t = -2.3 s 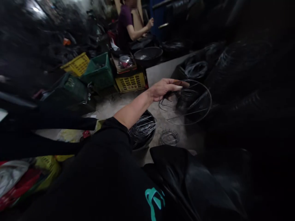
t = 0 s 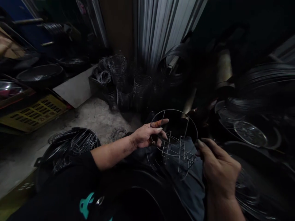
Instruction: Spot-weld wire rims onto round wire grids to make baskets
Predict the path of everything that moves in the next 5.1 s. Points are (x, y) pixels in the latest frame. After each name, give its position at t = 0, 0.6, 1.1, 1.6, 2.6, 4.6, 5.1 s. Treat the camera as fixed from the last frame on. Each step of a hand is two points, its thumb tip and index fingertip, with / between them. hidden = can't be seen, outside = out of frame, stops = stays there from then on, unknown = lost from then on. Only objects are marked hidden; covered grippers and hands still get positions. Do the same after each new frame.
round wire grid basket frame: (177, 155) (177, 151) (176, 153) (177, 155) (173, 160) (174, 152) (174, 152)
thin wire ring: (174, 133) (178, 148) (177, 151) (177, 154) (174, 158) (176, 152) (176, 152)
thin wire ring: hidden hidden hidden hidden hidden (179, 74) (147, 116)
left hand: (162, 129)/(168, 121) (164, 133)/(165, 116) (164, 135)/(167, 120) (165, 136)/(170, 123) (164, 139)/(166, 131) (190, 52)/(189, 52) (145, 107)/(147, 96)
right hand: (203, 144)/(205, 139) (198, 156)/(199, 151) (196, 156)/(194, 153) (198, 159)/(196, 155) (192, 168)/(194, 162) unknown

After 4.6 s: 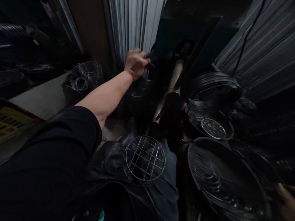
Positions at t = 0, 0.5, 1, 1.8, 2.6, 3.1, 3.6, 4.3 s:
round wire grid basket frame: (145, 158) (145, 158) (146, 160) (145, 162) (135, 168) (148, 161) (148, 160) (146, 162)
thin wire ring: (146, 158) (146, 158) (146, 158) (145, 161) (136, 166) (150, 159) (150, 158) (147, 161)
large wire ring: hidden (148, 157) (144, 160) (144, 164) (131, 145) (147, 164) stops
thin wire ring: (141, 83) (112, 126) (114, 139) (115, 144) (110, 162) hidden hidden hidden
left hand: (148, 62)/(149, 62) (113, 116)/(116, 104) (136, 141)/(143, 130) (122, 166)/(140, 136) (103, 121)/(108, 105) (138, 140)/(141, 132) (138, 146)/(144, 135) (121, 162)/(139, 138)

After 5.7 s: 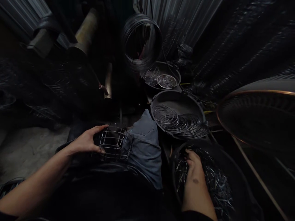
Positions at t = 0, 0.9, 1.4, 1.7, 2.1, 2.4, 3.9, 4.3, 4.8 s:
round wire grid basket frame: (114, 142) (112, 149) (99, 142) (99, 122) (102, 120) (100, 113) (94, 93) (105, 96) (93, 119)
thin wire ring: (115, 141) (112, 147) (99, 140) (99, 120) (102, 118) (99, 112) (94, 92) (104, 95) (92, 118)
large wire ring: (114, 145) (111, 152) (98, 146) (99, 125) (101, 123) (98, 116) (98, 96) (108, 98) (91, 122)
left hand: (105, 150)/(108, 125) (101, 160)/(104, 130) (90, 153)/(88, 123) (94, 134)/(89, 107) (100, 131)/(94, 107) (98, 126)/(91, 102) (100, 100)/(92, 80) (101, 112)/(92, 97) (93, 132)/(86, 109)

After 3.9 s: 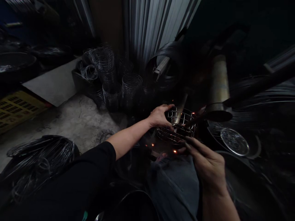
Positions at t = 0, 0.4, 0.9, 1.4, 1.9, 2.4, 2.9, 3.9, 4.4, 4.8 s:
round wire grid basket frame: (179, 125) (177, 125) (164, 151) (171, 146) (177, 136) (177, 134) (178, 126) (164, 152) (170, 147) (175, 138)
thin wire ring: (179, 123) (177, 124) (165, 150) (171, 145) (177, 135) (177, 133) (178, 125) (164, 151) (170, 146) (175, 137)
large wire ring: (178, 128) (177, 127) (163, 154) (170, 149) (176, 139) (177, 136) (177, 129) (163, 155) (169, 150) (174, 140)
left hand: (174, 130)/(176, 105) (163, 137)/(157, 113) (153, 160)/(159, 132) (161, 156)/(164, 128) (166, 145)/(167, 118) (168, 142)/(168, 115) (171, 133)/(168, 109) (152, 157)/(155, 126) (159, 154)/(160, 127) (165, 145)/(163, 118)
right hand: (188, 146)/(187, 137) (170, 165)/(171, 150) (160, 169)/(156, 169) (175, 161)/(170, 154) (179, 145)/(176, 140) (179, 139)/(176, 135) (194, 144)/(197, 136) (166, 179)/(161, 171) (177, 162)/(171, 154) (181, 146)/(177, 141)

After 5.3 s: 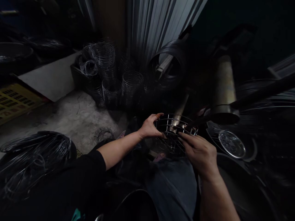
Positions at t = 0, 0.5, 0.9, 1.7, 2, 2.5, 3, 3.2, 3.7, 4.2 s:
round wire grid basket frame: (176, 132) (177, 125) (176, 126) (166, 148) (171, 145) (175, 137) (177, 131) (177, 130) (174, 126) (166, 149)
thin wire ring: (176, 131) (177, 124) (176, 125) (167, 147) (171, 143) (175, 136) (177, 130) (177, 129) (174, 124) (167, 148)
large wire ring: (176, 134) (177, 128) (176, 128) (165, 151) (170, 147) (174, 140) (176, 134) (176, 133) (174, 128) (165, 152)
left hand: (166, 139)/(164, 115) (168, 131)/(163, 107) (162, 137)/(158, 117) (156, 159)/(162, 129) (160, 156)/(164, 126) (164, 146)/(166, 118) (167, 141)/(166, 114) (168, 138)/(166, 112) (162, 139)/(156, 114) (154, 159)/(160, 128)
right hand: (182, 138)/(179, 134) (182, 150)/(182, 143) (169, 167)/(168, 155) (170, 166)/(165, 155) (176, 161)/(170, 153) (181, 147)/(174, 142) (183, 138)/(177, 134) (191, 140)/(190, 132) (177, 175)/(177, 163) (169, 169)/(164, 166)

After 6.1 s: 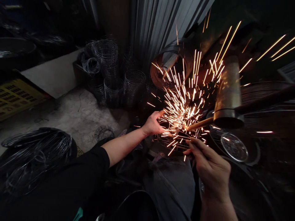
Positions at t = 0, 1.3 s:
left hand: (171, 131)/(168, 113) (166, 138)/(160, 116)
right hand: (191, 147)/(192, 138) (180, 193)/(177, 181)

